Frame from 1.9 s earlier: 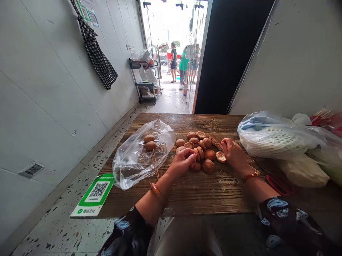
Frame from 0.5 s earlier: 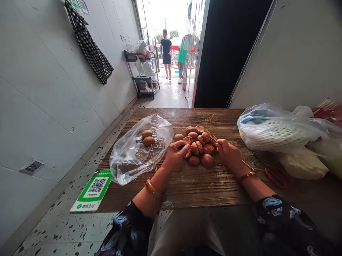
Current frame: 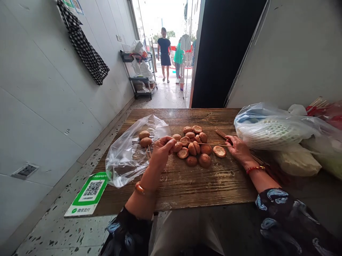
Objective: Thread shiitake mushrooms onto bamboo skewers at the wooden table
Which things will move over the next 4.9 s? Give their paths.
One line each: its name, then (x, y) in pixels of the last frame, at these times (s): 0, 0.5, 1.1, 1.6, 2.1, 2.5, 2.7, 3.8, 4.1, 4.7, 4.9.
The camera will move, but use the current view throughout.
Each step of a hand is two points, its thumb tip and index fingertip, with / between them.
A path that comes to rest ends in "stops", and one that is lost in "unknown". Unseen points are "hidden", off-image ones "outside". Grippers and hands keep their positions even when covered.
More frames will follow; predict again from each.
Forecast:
brown shiitake mushroom: (205, 161) (205, 161) (205, 161) (205, 161) (205, 161) (205, 161) (205, 161) (207, 160) (208, 160) (197, 152) (194, 148)
thin bamboo skewer: (206, 144) (196, 154) (197, 157) (195, 160) (196, 162) (233, 152) (236, 151) (221, 161) (220, 163) (219, 162) (213, 170)
left hand: (177, 140)/(175, 143) (187, 147)/(184, 151) (195, 152)/(193, 155) (195, 151)/(190, 156) (192, 148)/(188, 153) (189, 144)/(189, 149) (190, 146)/(189, 151) (204, 163)/(203, 155) (207, 166)/(207, 155) (204, 157)/(200, 148) (197, 151)/(194, 144)
right hand: (226, 142)/(225, 138) (215, 153)/(210, 148) (198, 161)/(199, 165) (195, 163)/(194, 166) (196, 165)/(192, 167) (232, 153)/(229, 152) (236, 152)/(234, 152) (221, 165)/(219, 163) (220, 166)/(217, 163) (220, 169)/(216, 162) (213, 173)/(208, 168)

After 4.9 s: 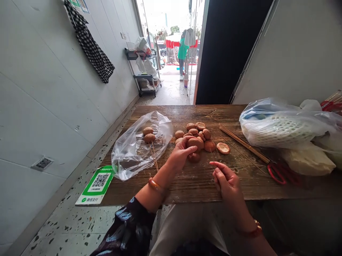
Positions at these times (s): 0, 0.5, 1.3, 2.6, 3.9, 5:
brown shiitake mushroom: (196, 144) (189, 144) (191, 145) (201, 150) (203, 155) (200, 152)
thin bamboo skewer: (215, 166) (202, 163) (202, 165) (206, 165) (208, 166) (205, 165)
left hand: (199, 147)/(196, 140) (193, 140)/(193, 136) (193, 140)/(194, 136) (202, 145)/(205, 143) (211, 156)/(211, 152) (202, 145)/(204, 146)
right hand: (214, 169)/(210, 164) (207, 175)/(201, 164) (205, 174)/(199, 163) (208, 171)/(202, 165) (208, 169)/(203, 171) (207, 170)/(201, 167)

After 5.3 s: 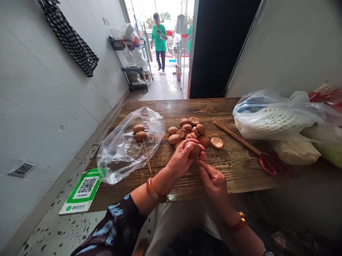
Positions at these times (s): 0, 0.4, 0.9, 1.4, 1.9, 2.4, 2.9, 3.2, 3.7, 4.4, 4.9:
brown shiitake mushroom: (193, 150) (194, 151) (195, 152) (192, 152) (183, 144) (183, 142) (183, 142) (179, 141) (178, 140) (186, 144) (185, 151)
thin bamboo skewer: (198, 161) (200, 161) (199, 163) (198, 163) (194, 163) (193, 165) (194, 168) (194, 170) (195, 171) (196, 168) (186, 167)
thin bamboo skewer: hidden hidden hidden hidden hidden (232, 152) (225, 163) (202, 162) (205, 157) (211, 159) (194, 155)
left hand: (196, 143)/(198, 144) (198, 144)/(199, 145) (197, 146)/(198, 146) (196, 145)/(197, 145) (178, 137)/(185, 135) (178, 135)/(184, 134) (179, 136)/(185, 135) (175, 134)/(182, 135) (174, 133)/(180, 133) (187, 137)/(188, 136) (191, 145)/(192, 149)
right hand: (201, 168)/(195, 161) (201, 166)/(194, 160) (201, 167)/(195, 162) (197, 165)/(192, 163) (230, 147)/(229, 144) (235, 153)/(237, 158) (228, 165)/(224, 160) (206, 171)/(204, 171) (209, 169)/(206, 168) (214, 167)/(208, 166) (196, 160)/(195, 164)

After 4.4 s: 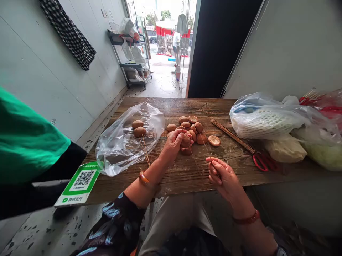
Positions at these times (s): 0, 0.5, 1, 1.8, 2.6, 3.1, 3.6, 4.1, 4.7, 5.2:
brown shiitake mushroom: (184, 140) (183, 147) (185, 147) (185, 137) (189, 141) (189, 141) (189, 141) (189, 141) (188, 134) (186, 137)
thin bamboo skewer: (194, 162) (185, 160) (193, 155) (199, 144) hidden hidden hidden (208, 149) (206, 149) (205, 148)
thin bamboo skewer: (209, 154) (193, 150) (200, 146) (214, 157) hidden hidden hidden hidden hidden hidden
left hand: (187, 133)/(187, 133) (190, 140)/(191, 144) (194, 143)/(194, 147) (189, 137)/(185, 126) (199, 161)/(200, 163) (122, 231)/(119, 238) unknown
right hand: (211, 162)/(206, 161) (195, 154)/(193, 159) (206, 144)/(204, 148) (223, 136)/(221, 138) (192, 158)/(189, 150) (171, 178)/(171, 171) (171, 177)/(170, 172) (182, 167)/(175, 165) (231, 130)/(228, 129) (223, 130)/(220, 128)

